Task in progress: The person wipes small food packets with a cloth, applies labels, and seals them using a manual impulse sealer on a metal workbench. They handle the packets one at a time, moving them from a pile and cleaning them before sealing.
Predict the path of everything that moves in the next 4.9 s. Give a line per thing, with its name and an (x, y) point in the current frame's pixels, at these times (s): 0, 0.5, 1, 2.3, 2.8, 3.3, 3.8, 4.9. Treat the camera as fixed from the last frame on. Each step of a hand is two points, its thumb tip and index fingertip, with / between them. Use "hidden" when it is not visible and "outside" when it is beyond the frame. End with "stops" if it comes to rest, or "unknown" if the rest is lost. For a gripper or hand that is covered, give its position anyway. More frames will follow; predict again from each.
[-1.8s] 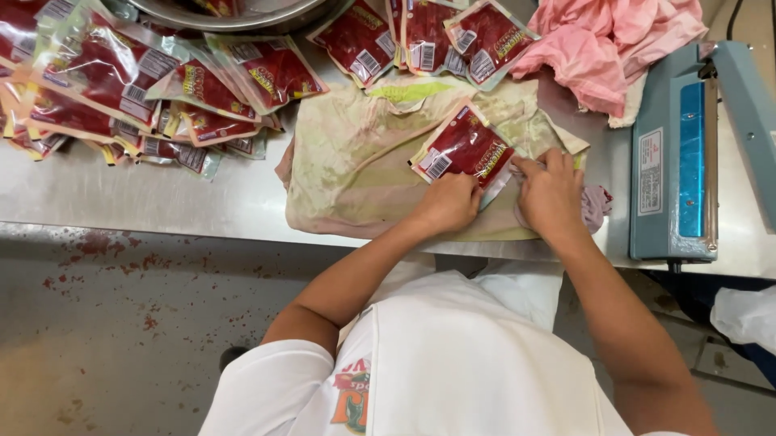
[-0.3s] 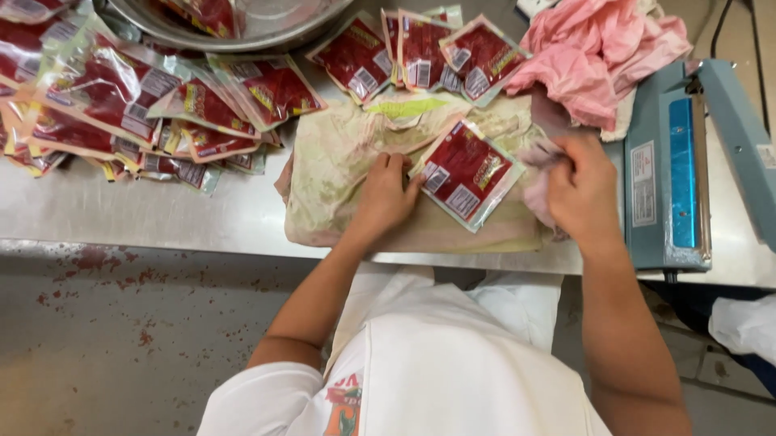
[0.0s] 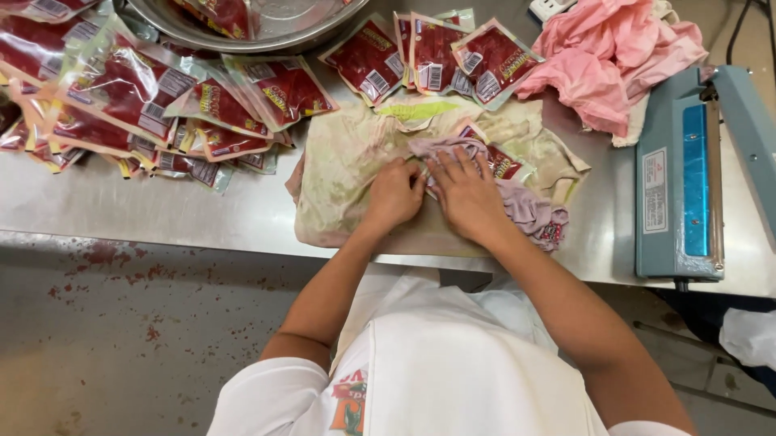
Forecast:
red food packet: (487, 157) (476, 179) (467, 46) stops
red food packet: hidden hidden hidden (469, 96) (490, 210) (493, 207) (493, 200) (494, 207)
lilac wiping cloth: (507, 194) (540, 203) (540, 201) (569, 203) (570, 194) stops
left hand: (423, 180)/(417, 182) (444, 169)/(442, 176) outside (465, 61)/(468, 69) (488, 213)/(499, 201) (476, 196)/(475, 191) (446, 180)/(448, 174) (447, 181)/(449, 197)
right hand: (436, 187)/(434, 165) (511, 221)/(522, 186) (516, 224)/(518, 195) (550, 167)/(542, 144) (498, 212)/(500, 205) (503, 208)/(510, 213) (533, 206)/(536, 212) (536, 204)/(537, 207)

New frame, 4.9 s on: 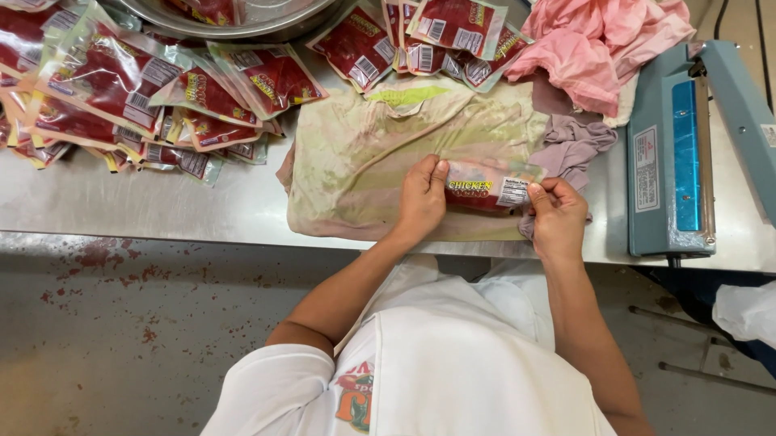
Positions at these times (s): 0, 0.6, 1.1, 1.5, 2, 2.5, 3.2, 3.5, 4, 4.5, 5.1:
red food packet: (489, 187) (487, 180) (490, 170) (495, 159) (487, 178) (478, 198) (490, 173) (481, 173) (630, 234) (656, 144) (653, 144)
lilac wiping cloth: (569, 157) (569, 157) (569, 157) (555, 184) (460, 176) (474, 202) (555, 153) (572, 119) stops
blue impulse sealer with lever arm: (686, 155) (686, 155) (686, 155) (686, 155) (686, 155) (686, 155) (686, 155) (686, 155) (686, 155) (686, 155) (703, 141)
left hand: (441, 161)/(444, 178) (438, 171)/(446, 171) (442, 161)/(446, 163) (446, 156)/(450, 156) (460, 174)/(456, 170) (459, 167)/(459, 173) (449, 157)/(453, 159) (440, 151)/(434, 135) (575, 221)/(588, 217) (636, 149)/(607, 123) (624, 162)/(606, 120)
right hand: (531, 183)/(532, 185) (532, 175)/(534, 178) (543, 147)/(539, 148) (565, 173)/(580, 140) (469, 205)/(459, 129) (495, 192)/(490, 167) (538, 173)/(543, 111) (515, 165)/(521, 170) (692, 239)/(690, 246) (711, 158)/(711, 161) outside

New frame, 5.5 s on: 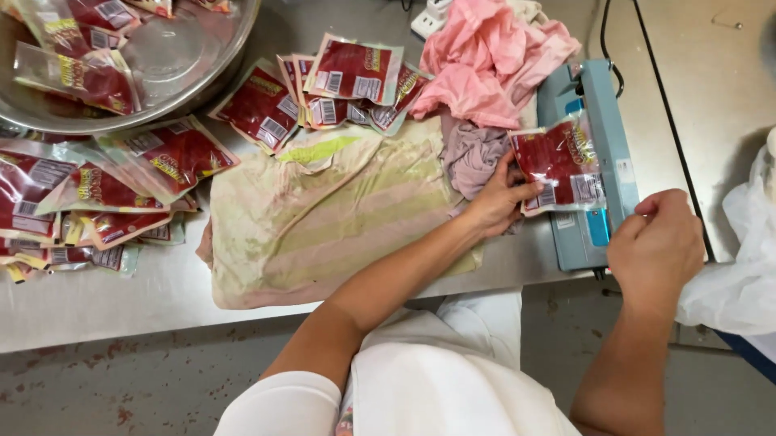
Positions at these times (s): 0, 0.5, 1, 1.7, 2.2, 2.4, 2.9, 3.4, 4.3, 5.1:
red food packet: (559, 166) (558, 164) (562, 166) (557, 166) (561, 169) (563, 169) (473, 184) (409, 220) (397, 210) (394, 225)
lilac wiping cloth: (475, 157) (475, 157) (475, 157) (475, 157) (475, 157) (475, 157) (485, 166) (493, 174) (432, 237) (423, 189)
left hand: (541, 189)/(521, 149) (543, 168)/(537, 157) (543, 166)/(535, 154) (540, 162)/(537, 155) (538, 167)/(536, 158) (544, 166)/(539, 157) (442, 190)/(457, 164) (363, 225)/(353, 221) (348, 221)/(353, 227) (351, 219)/(353, 221)
right hand: (651, 226)/(646, 216) (653, 228)/(647, 219) (672, 217)/(658, 208) (660, 229)/(646, 228) (660, 231)/(649, 231) (669, 226)/(653, 224) (617, 200)/(608, 178) (512, 164)/(517, 140) (393, 264)/(395, 243) (382, 193)/(382, 180)

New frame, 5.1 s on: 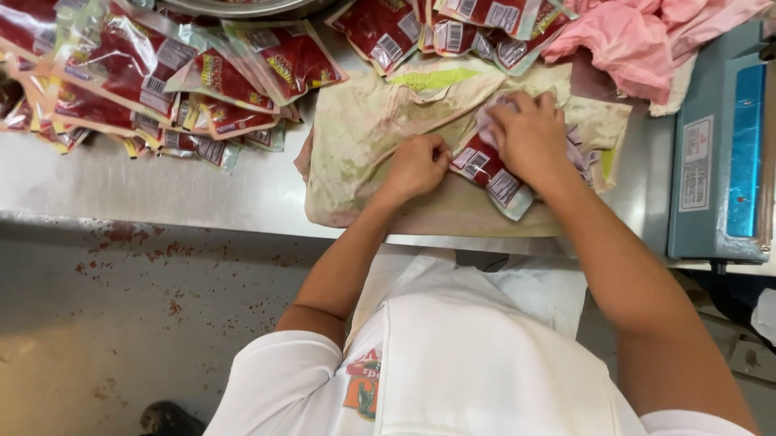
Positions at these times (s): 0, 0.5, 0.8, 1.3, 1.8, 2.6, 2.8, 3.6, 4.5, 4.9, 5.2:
red food packet: (491, 170) (508, 157) (503, 155) (507, 143) (511, 157) stops
lilac wiping cloth: (533, 136) (552, 174) (558, 117) (524, 174) (581, 196) (610, 207) (609, 209) (608, 202) (582, 213) (577, 213) (583, 213)
left hand: (447, 155)/(447, 158) (448, 154)/(448, 157) (449, 152)/(449, 156) (446, 150)/(445, 152) (454, 154)/(452, 151) (514, 207)/(513, 193) (514, 200)/(514, 194) (525, 201)/(514, 199) (503, 220)/(501, 211) (501, 216)/(503, 213) (501, 218)/(505, 215)
right hand: (488, 133)/(490, 119) (538, 203)/(543, 177) (547, 144)/(549, 116) (486, 175)/(490, 160) (537, 192)/(538, 171) (564, 202)/(581, 184) (564, 200)/(582, 183) (569, 201)/(598, 173) (536, 204)/(545, 182) (546, 224)/(527, 217) (544, 217)/(528, 202)

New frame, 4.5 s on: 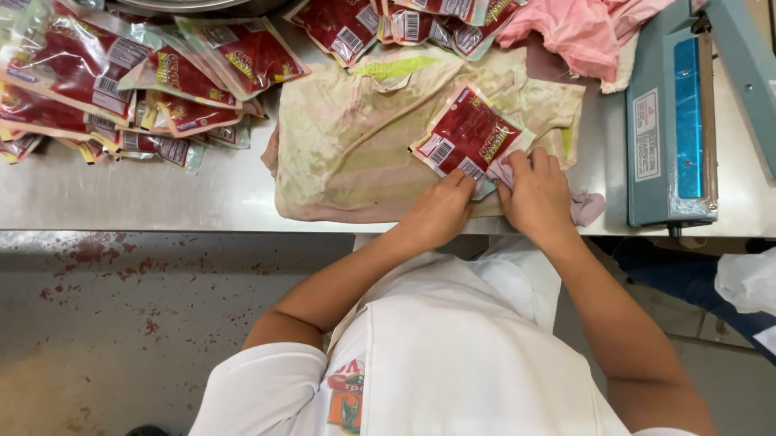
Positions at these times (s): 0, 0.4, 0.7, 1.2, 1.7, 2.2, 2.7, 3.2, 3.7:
red food packet: (472, 138) (472, 139) (472, 138) (471, 139) (474, 143) (471, 147) (460, 151) (469, 143) (469, 141)
lilac wiping cloth: (546, 191) (540, 191) (545, 190) (561, 158) (528, 184) (531, 137) (467, 109) (529, 148) (516, 164)
left hand: (471, 202)/(468, 194) (469, 199)/(471, 196) (469, 201)/(473, 198) (468, 198)/(470, 198) (423, 159)/(410, 154) (414, 146)/(414, 155) (412, 148)/(412, 154) (412, 149)/(411, 159) (414, 143)/(416, 151)
right hand: (502, 186)/(508, 164) (512, 203)/(493, 198) (510, 197)/(493, 184) (550, 166)/(557, 142) (480, 190)/(477, 170) (524, 130)/(532, 102) (456, 117)/(447, 103) (528, 143)/(525, 120) (518, 190)/(515, 159)

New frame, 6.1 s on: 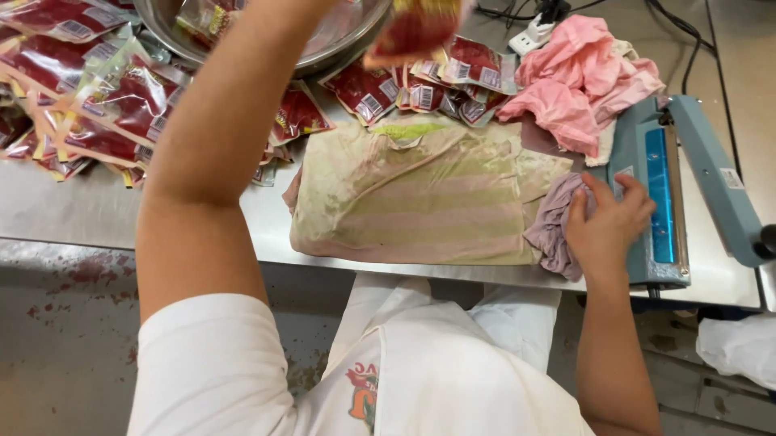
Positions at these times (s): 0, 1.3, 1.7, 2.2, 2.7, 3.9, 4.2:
red food packet: (415, 29) (495, 204) (493, 208) (498, 206) (498, 204) (496, 216) (486, 208)
lilac wiping cloth: (560, 223) (577, 218) (577, 218) (560, 233) (603, 236) (476, 205) (539, 207)
left hand: (455, 20)/(437, 25) (453, 177)/(457, 180) (449, 187)/(452, 188) (461, 185)/(446, 202) (461, 181)/(459, 192) (470, 194)/(462, 196) (472, 189)/(469, 191)
right hand: (582, 191)/(585, 177) (540, 210)/(543, 211) (536, 213)/(538, 213) (573, 205)/(561, 200) (644, 234)/(659, 221) (506, 217)/(498, 190) (566, 221)/(574, 190)

